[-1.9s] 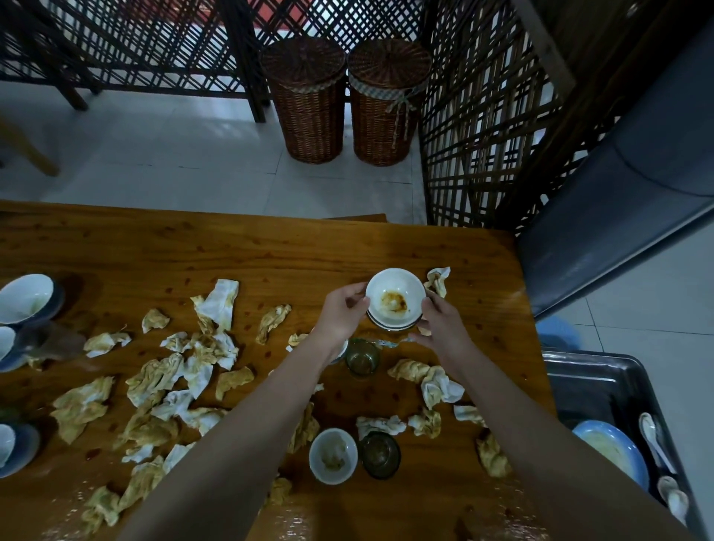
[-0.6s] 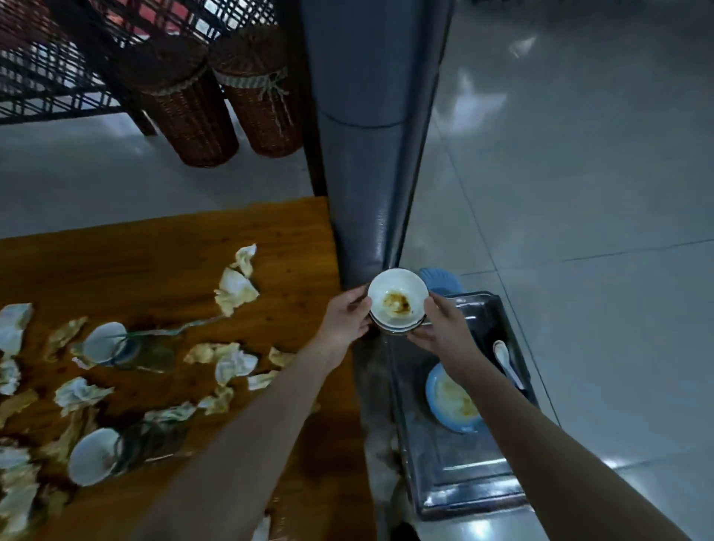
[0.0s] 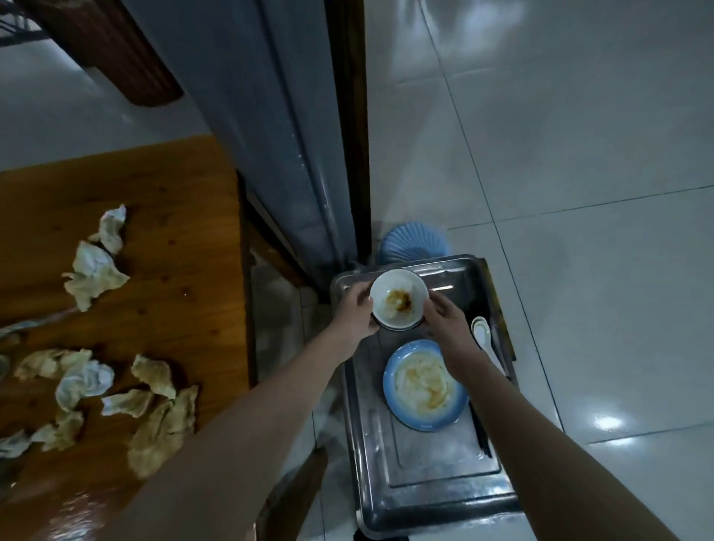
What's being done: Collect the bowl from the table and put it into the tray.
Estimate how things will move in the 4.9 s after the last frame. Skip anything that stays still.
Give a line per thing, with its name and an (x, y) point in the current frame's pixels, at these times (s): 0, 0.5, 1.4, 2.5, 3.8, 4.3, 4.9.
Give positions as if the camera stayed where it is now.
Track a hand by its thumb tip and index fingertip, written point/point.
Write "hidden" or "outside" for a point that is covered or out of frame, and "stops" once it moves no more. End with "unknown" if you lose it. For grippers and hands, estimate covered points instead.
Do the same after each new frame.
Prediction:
stack of small white bowls: (398, 299) (387, 312) (388, 318) (388, 318) hidden hidden hidden
left hand: (371, 298)/(377, 285) (362, 311)/(369, 298) (326, 323)/(327, 295) outside outside outside outside
right hand: (420, 302)/(414, 294) (403, 319)/(399, 309) (394, 321)/(395, 290) outside outside outside outside

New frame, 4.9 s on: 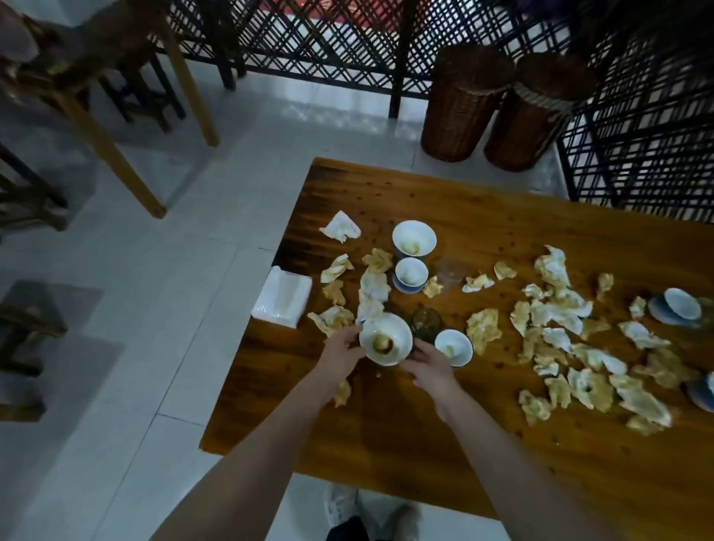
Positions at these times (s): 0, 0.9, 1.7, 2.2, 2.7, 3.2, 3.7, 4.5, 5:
white and blue bowl with brown sauce stain: (386, 339) (405, 301) (420, 222) (417, 231) (414, 232) (447, 202) (574, 257) outside outside
white and blue bowl: (414, 239) (414, 239) (414, 239) (414, 239) (414, 239) (443, 222) (565, 285) outside outside
left hand: (367, 348)/(365, 330) (400, 313)/(381, 281) (408, 241)/(410, 219) (399, 247)/(398, 225) (408, 248)/(403, 231) (434, 206)/(426, 189) (560, 264)/(549, 240) outside outside
right hand: (399, 361)/(410, 340) (417, 322)/(424, 295) (429, 233)/(432, 218) (426, 238)/(431, 228) (413, 239)/(420, 228) (449, 213)/(457, 206) (582, 277)/(587, 261) outside outside

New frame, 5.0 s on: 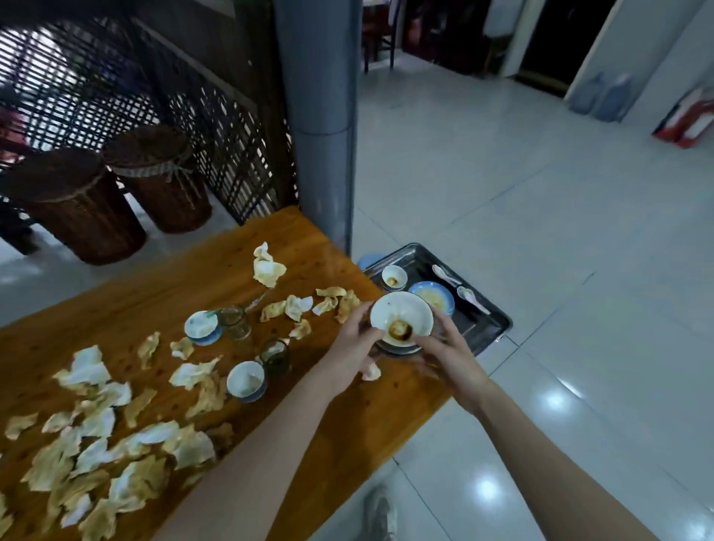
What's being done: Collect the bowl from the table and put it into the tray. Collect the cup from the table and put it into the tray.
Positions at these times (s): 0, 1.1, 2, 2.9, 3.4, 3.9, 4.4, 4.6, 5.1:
white and blue bowl with brown sauce stain: (402, 319) (423, 238) (423, 251) (422, 262) stops
white and blue bowl: (399, 347) (429, 253) hidden hidden hidden hidden hidden hidden hidden
left hand: (384, 328)/(380, 303) (415, 245)/(401, 230) (423, 258)/(413, 251) (427, 272)/(418, 262) (428, 250)/(418, 243) (414, 252)/(397, 242) (369, 319)/(347, 303) (344, 346)/(316, 329) (290, 383)/(267, 370)
right hand: (408, 338)/(418, 307) (434, 246)/(432, 232) (431, 258)/(426, 251) (435, 267)/(427, 261) (449, 240)/(440, 226) (439, 239)/(427, 227) (394, 280)/(376, 261) (366, 284)/(345, 266) (317, 322)/(297, 306)

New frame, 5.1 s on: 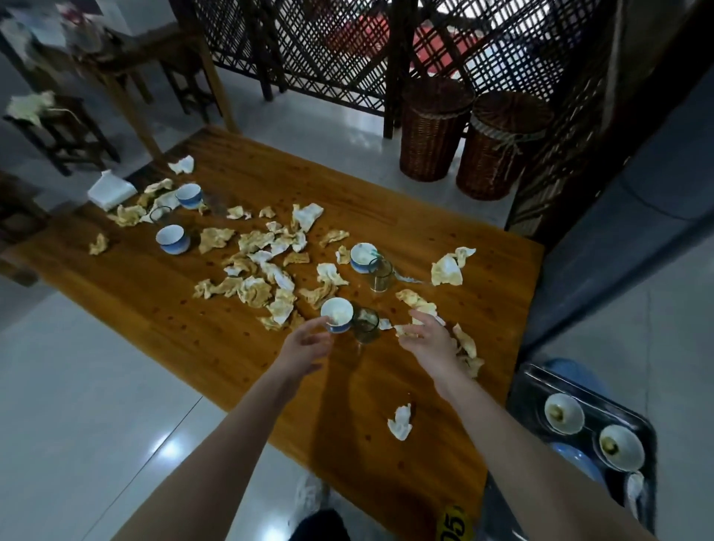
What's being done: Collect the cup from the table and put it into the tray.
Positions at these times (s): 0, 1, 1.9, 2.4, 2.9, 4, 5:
green-tinted drinking glass: (366, 323) (365, 330) (256, 291) (186, 233) (183, 213) (250, 252) outside
green-tinted drinking glass: (161, 216) (161, 216) (161, 216) (161, 216) (160, 213) (214, 216) (395, 451)
left hand: (331, 345)/(332, 319) (313, 305)/(322, 283) (206, 284)/(213, 269) (139, 222)/(145, 213) (160, 219)/(155, 207) (222, 223)/(222, 209) (401, 486)/(414, 441)
right hand: (401, 338)/(408, 311) (346, 339)/(368, 322) (230, 300)/(261, 284) (170, 240)/(186, 227) (168, 219)/(184, 206) (230, 254)/(256, 244) outside

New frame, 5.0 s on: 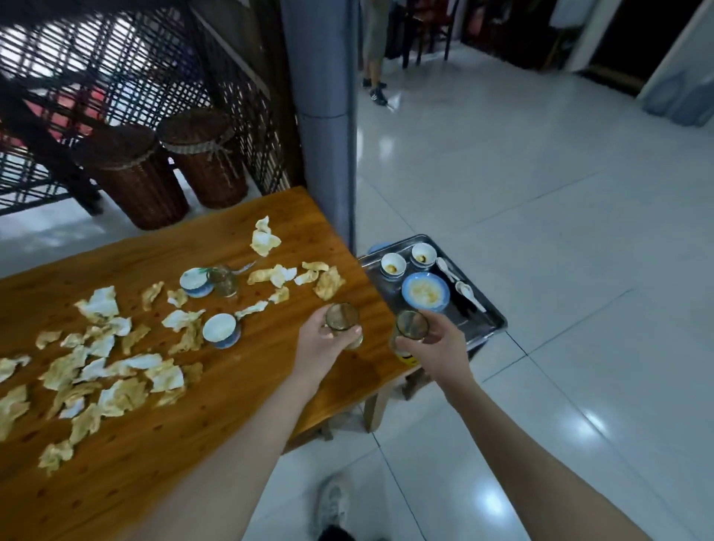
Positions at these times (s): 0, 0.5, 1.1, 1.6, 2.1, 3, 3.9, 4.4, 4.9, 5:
green-tinted drinking glass: (409, 329) (490, 293) (519, 257) (503, 281) (485, 313) (473, 301) (500, 272) hidden hidden hidden
green-tinted drinking glass: (343, 321) (423, 279) (456, 252) (456, 292) (456, 313) (458, 309) (486, 278) hidden hidden hidden
left hand: (361, 328)/(345, 308) (439, 288)/(427, 270) (471, 263)/(459, 247) (471, 301)/(454, 289) (468, 321)/(452, 309) (468, 318)/(449, 309) (467, 282)/(454, 271) (385, 278)/(366, 268) (234, 333)/(212, 319) (217, 338)/(197, 325)
right hand: (395, 343)/(410, 316) (475, 304)/(492, 287) (509, 267)/(522, 250) (503, 293)/(503, 276) (486, 325)/(484, 309) (477, 311)/(471, 294) (506, 273)/(498, 261) (438, 257)/(426, 243) (318, 284)/(311, 263) (304, 286)/(297, 265)

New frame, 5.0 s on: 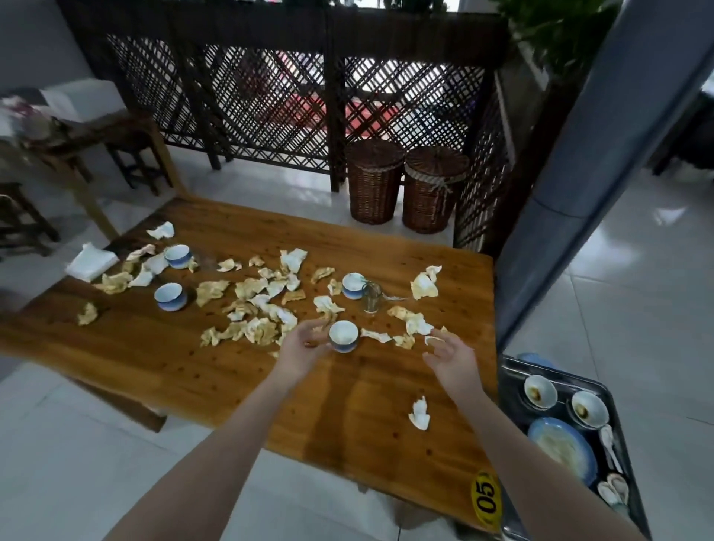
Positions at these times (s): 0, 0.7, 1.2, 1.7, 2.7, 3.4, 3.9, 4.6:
green-tinted drinking glass: (371, 297) (371, 297) (372, 292) (372, 286) (258, 246) (277, 255) (321, 274) (430, 390)
clear pinkish cup: hidden hidden (210, 252) (210, 252) (198, 248) (213, 250) (281, 252) (376, 336)
left hand: (330, 346)/(326, 324) (314, 308)/(309, 295) (309, 303)/(306, 293) (293, 289)/(294, 280) (195, 256)/(190, 243) (220, 252)/(211, 242) (281, 257)/(283, 242) (377, 354)/(383, 323)
right hand: (424, 355)/(431, 331) (378, 308)/(386, 293) (364, 304)/(379, 284) (358, 291)/(376, 278) (245, 251)/(260, 240) (262, 258)/(282, 249) (304, 277)/(327, 267) (402, 388)/(439, 383)

